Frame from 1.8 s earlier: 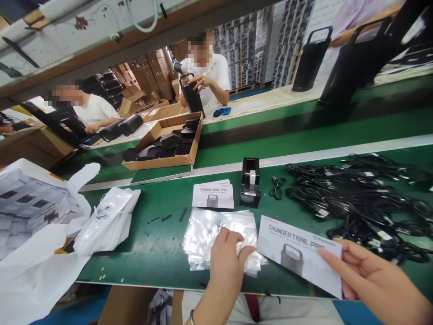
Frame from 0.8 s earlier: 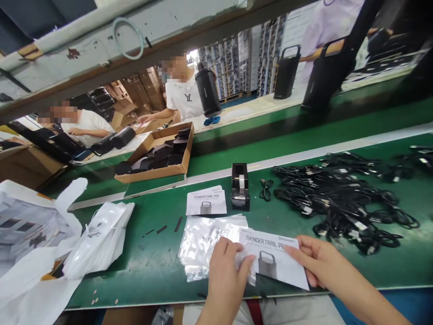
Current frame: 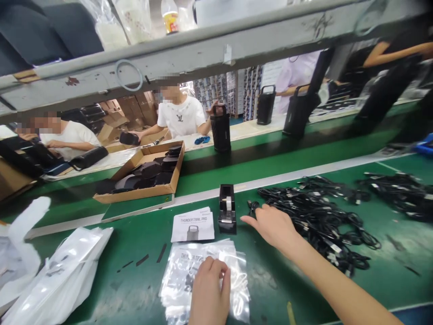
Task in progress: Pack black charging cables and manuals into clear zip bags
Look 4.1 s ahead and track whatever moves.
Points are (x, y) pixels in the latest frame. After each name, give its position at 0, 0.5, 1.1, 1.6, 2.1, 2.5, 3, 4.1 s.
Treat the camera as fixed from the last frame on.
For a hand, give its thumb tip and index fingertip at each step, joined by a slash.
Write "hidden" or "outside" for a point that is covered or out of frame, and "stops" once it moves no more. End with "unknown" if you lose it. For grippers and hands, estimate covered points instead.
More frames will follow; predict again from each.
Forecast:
Thunder Trail Pro manual: (206, 270) (210, 271) (201, 277) (220, 286) (199, 300) (208, 273) (215, 262) (208, 265)
clear zip bag: (206, 275) (211, 278) (206, 284) (220, 286) (199, 300) (209, 273) (216, 261) (209, 266)
coiled black charging cable: (254, 209) (255, 236) (228, 272) (215, 285) (192, 309) (204, 280) (210, 271) (207, 277)
left hand: (224, 269)/(229, 277) (224, 271)/(229, 278) (225, 274)/(229, 283) (204, 255)/(200, 256) (195, 273)/(196, 248) (198, 249)/(208, 248) (204, 250)/(205, 247) (197, 250)/(198, 263)
right hand: (248, 215)/(258, 221) (263, 243)/(263, 250) (240, 267)/(236, 281) (200, 269)/(206, 272) (194, 282)/(196, 279) (224, 255)/(220, 233) (236, 236)/(227, 242) (243, 230)/(249, 242)

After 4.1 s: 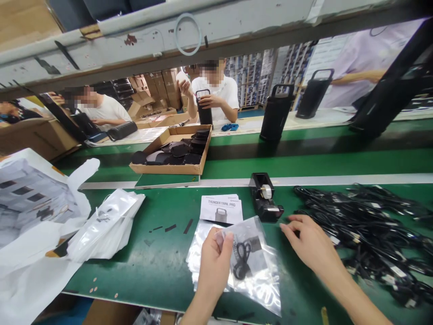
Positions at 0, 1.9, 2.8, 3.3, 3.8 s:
Thunder Trail Pro manual: (221, 210) (222, 210) (299, 259) (302, 270) hidden
right hand: (278, 223)/(282, 237) (237, 219)/(230, 225) (321, 267)/(324, 273) (325, 290)/(330, 303) unknown

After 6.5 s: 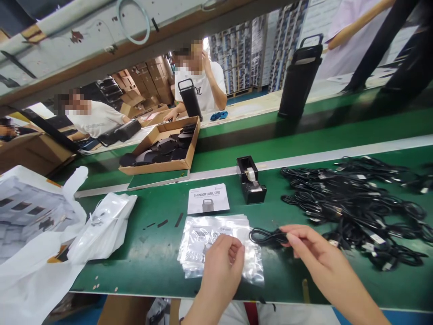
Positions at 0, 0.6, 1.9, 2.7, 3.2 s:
Thunder Trail Pro manual: (218, 246) (215, 245) (218, 241) (229, 233) (226, 232)
clear zip bag: (222, 250) (221, 249) (218, 243) (229, 234) (226, 234)
coiled black charging cable: (269, 237) (246, 245) (216, 249) (226, 247) (229, 245)
left hand: (240, 248)/(244, 253) (238, 244)/(241, 248) (197, 216)/(207, 212) (217, 216)/(219, 217) (219, 218)/(214, 210)
right hand: (286, 236)/(280, 237) (248, 247)/(240, 248) (235, 213)/(230, 220) (251, 189)/(252, 196) (233, 220)/(238, 236)

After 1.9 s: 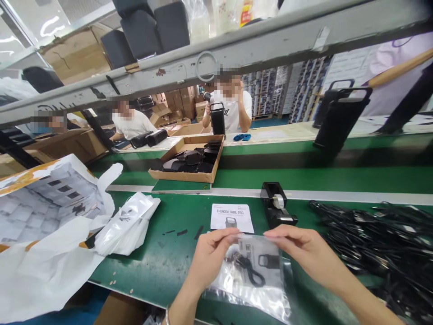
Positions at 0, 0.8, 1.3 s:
Thunder Trail Pro manual: (252, 262) (259, 256) (256, 255)
clear zip bag: (252, 264) (259, 258) (256, 256)
coiled black charging cable: (249, 270) (257, 271) (260, 270)
left hand: (233, 231)/(239, 229) (249, 235)/(248, 237) (251, 237)/(244, 228)
right hand: (270, 236)/(263, 242) (285, 215)/(283, 222) (265, 243)/(268, 262)

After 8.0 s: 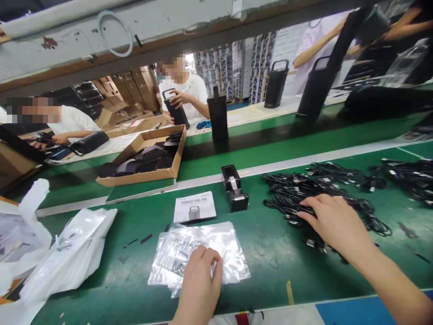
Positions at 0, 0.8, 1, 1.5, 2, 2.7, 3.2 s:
Thunder Trail Pro manual: (193, 253) (194, 258) (189, 257) (173, 251) (200, 272) (211, 242) (215, 240)
clear zip bag: (200, 255) (196, 262) (194, 261) (173, 253) (200, 264) (211, 243) (215, 244)
coiled black charging cable: (308, 212) (220, 259) (217, 254) (169, 267) (192, 288) (209, 258) (218, 261)
left hand: (218, 258)/(221, 265) (208, 254)/(211, 259) (205, 255)/(208, 261) (165, 232)/(171, 237) (200, 248)/(203, 239) (191, 230)/(197, 228) (205, 227)/(208, 231)
right hand: (303, 207)/(301, 208) (227, 249)/(228, 262) (221, 246)/(222, 258) (178, 251)/(182, 255) (201, 253)/(219, 248) (226, 219)/(222, 223) (242, 190)/(241, 190)

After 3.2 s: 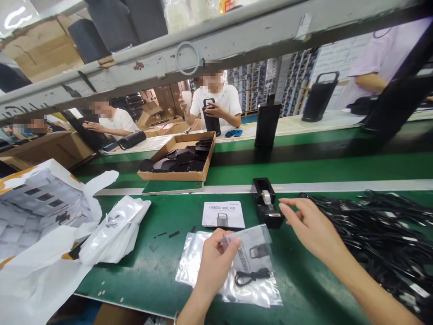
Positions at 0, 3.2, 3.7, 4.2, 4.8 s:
Thunder Trail Pro manual: (223, 215) (304, 286) (289, 279) (280, 294) (242, 265)
left hand: (241, 237)/(241, 241) (241, 265)/(244, 274) (240, 270)/(246, 280) (242, 271)/(248, 276) (254, 272)/(260, 280)
right hand: (281, 207)/(278, 206) (323, 280)/(325, 291) (309, 276)/(312, 290) (290, 284)/(303, 304) (254, 270)/(256, 275)

